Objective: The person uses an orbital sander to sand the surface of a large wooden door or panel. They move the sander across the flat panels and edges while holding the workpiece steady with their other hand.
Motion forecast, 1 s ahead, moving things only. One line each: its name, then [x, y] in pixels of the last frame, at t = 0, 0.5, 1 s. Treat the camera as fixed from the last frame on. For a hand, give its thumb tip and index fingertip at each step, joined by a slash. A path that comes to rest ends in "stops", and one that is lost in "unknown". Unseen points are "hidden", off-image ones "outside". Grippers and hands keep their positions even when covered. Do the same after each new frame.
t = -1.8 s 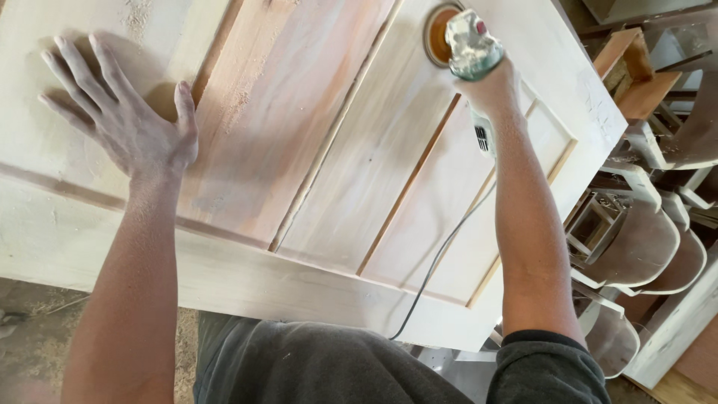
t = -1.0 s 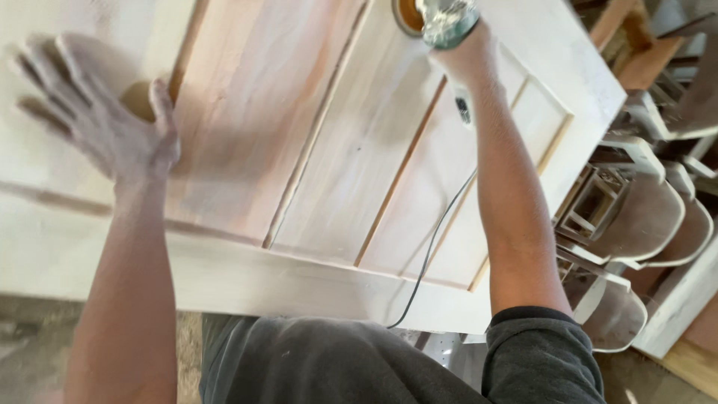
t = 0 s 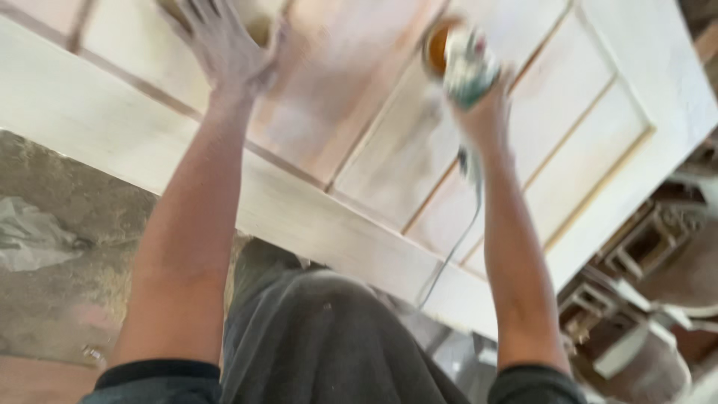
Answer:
green and white electric sander with orange disc: [467, 72] [381, 178] [366, 131]
left hand: [285, 15]/outside [181, 67]/[148, 46] [186, 91]/[140, 36]
right hand: [442, 91]/[497, 64] [371, 200]/[398, 172] [346, 156]/[377, 137]

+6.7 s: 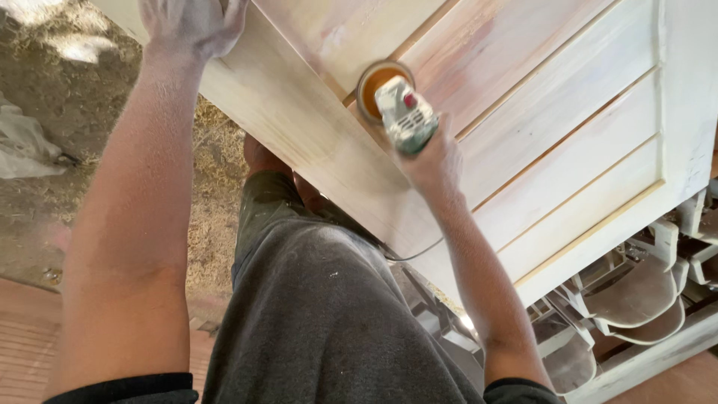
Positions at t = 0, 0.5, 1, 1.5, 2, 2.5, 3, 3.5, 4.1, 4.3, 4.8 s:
green and white electric sander with orange disc: [406, 121] [513, 41] [421, 120] [583, 32] [503, 69] [558, 25] outside [619, 4] outside [620, 16] [622, 46]
right hand: [392, 144]/[432, 121] [485, 66]/[527, 44] [415, 135]/[458, 110] [547, 45]/[593, 40] [479, 88]/[531, 77] [528, 53]/[578, 44] [587, 14]/[636, 5] [580, 28]/[633, 16] outside [586, 41]/[635, 26] [583, 64]/[624, 58]

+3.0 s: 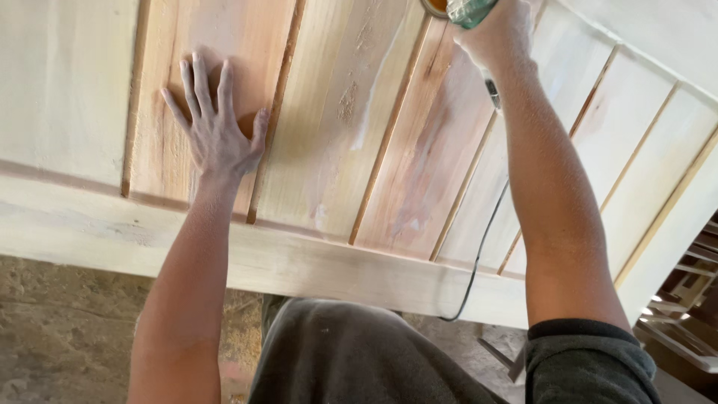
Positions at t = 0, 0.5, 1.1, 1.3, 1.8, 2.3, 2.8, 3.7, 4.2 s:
green and white electric sander with orange disc: [469, 10] [478, 9] outside [490, 12] [518, 22] [477, 3] [545, 44] [487, 8] [519, 31]
right hand: [455, 38]/[489, 2] [462, 46]/[500, 4] [445, 31]/outside [477, 49]/[512, 5] [494, 59]/[533, 24] [462, 39]/outside [519, 76]/[560, 47] [473, 49]/[514, 11] [500, 68]/[540, 36]

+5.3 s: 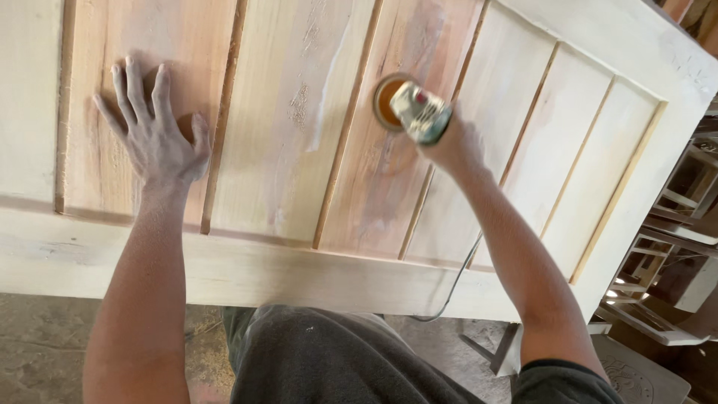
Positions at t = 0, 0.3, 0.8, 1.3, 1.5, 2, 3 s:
green and white electric sander with orange disc: [421, 114] [439, 62] [397, 170] [424, 64] [424, 64] [376, 212] [396, 210]
right hand: [416, 145]/[442, 110] [427, 95]/[455, 64] [402, 187]/[419, 155] [419, 101]/[445, 66] [412, 98]/[442, 66] [385, 229]/[398, 197] [398, 232]/[417, 203]

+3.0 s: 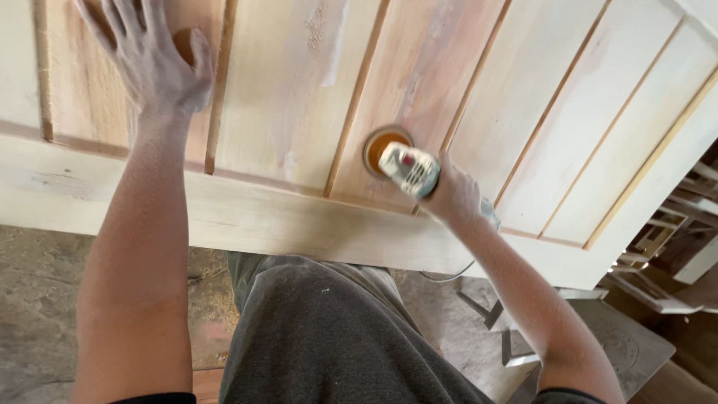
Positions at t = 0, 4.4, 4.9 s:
green and white electric sander with orange disc: [411, 169] [417, 192] [468, 110]
right hand: [409, 193]/[435, 165] [419, 207]/[440, 185] [452, 139]/[482, 117]

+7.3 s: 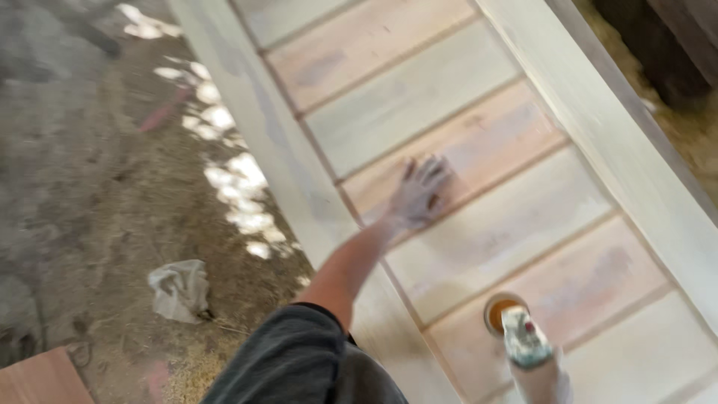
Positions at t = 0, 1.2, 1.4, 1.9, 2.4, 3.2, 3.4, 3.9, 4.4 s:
green and white electric sander with orange disc: [525, 340] [475, 310] [515, 300] [568, 294] [492, 294] [482, 294] [526, 282] [606, 283] [540, 306]
left hand: [441, 198]/[446, 167] [420, 165]/[432, 136] [420, 164]/[432, 134] [423, 165]/[434, 136] [423, 162]/[437, 132] [425, 163]/[439, 133] [424, 162]/[439, 131] [426, 166]/[442, 135] [428, 167]/[442, 138]
right hand: [520, 355]/[544, 343] [465, 327]/[500, 326] [501, 314]/[532, 316] [539, 300]/[573, 308] [480, 308]/[514, 311] [473, 310]/[508, 306] [510, 295]/[549, 300] [584, 289]/[620, 297] [521, 314]/[559, 321]

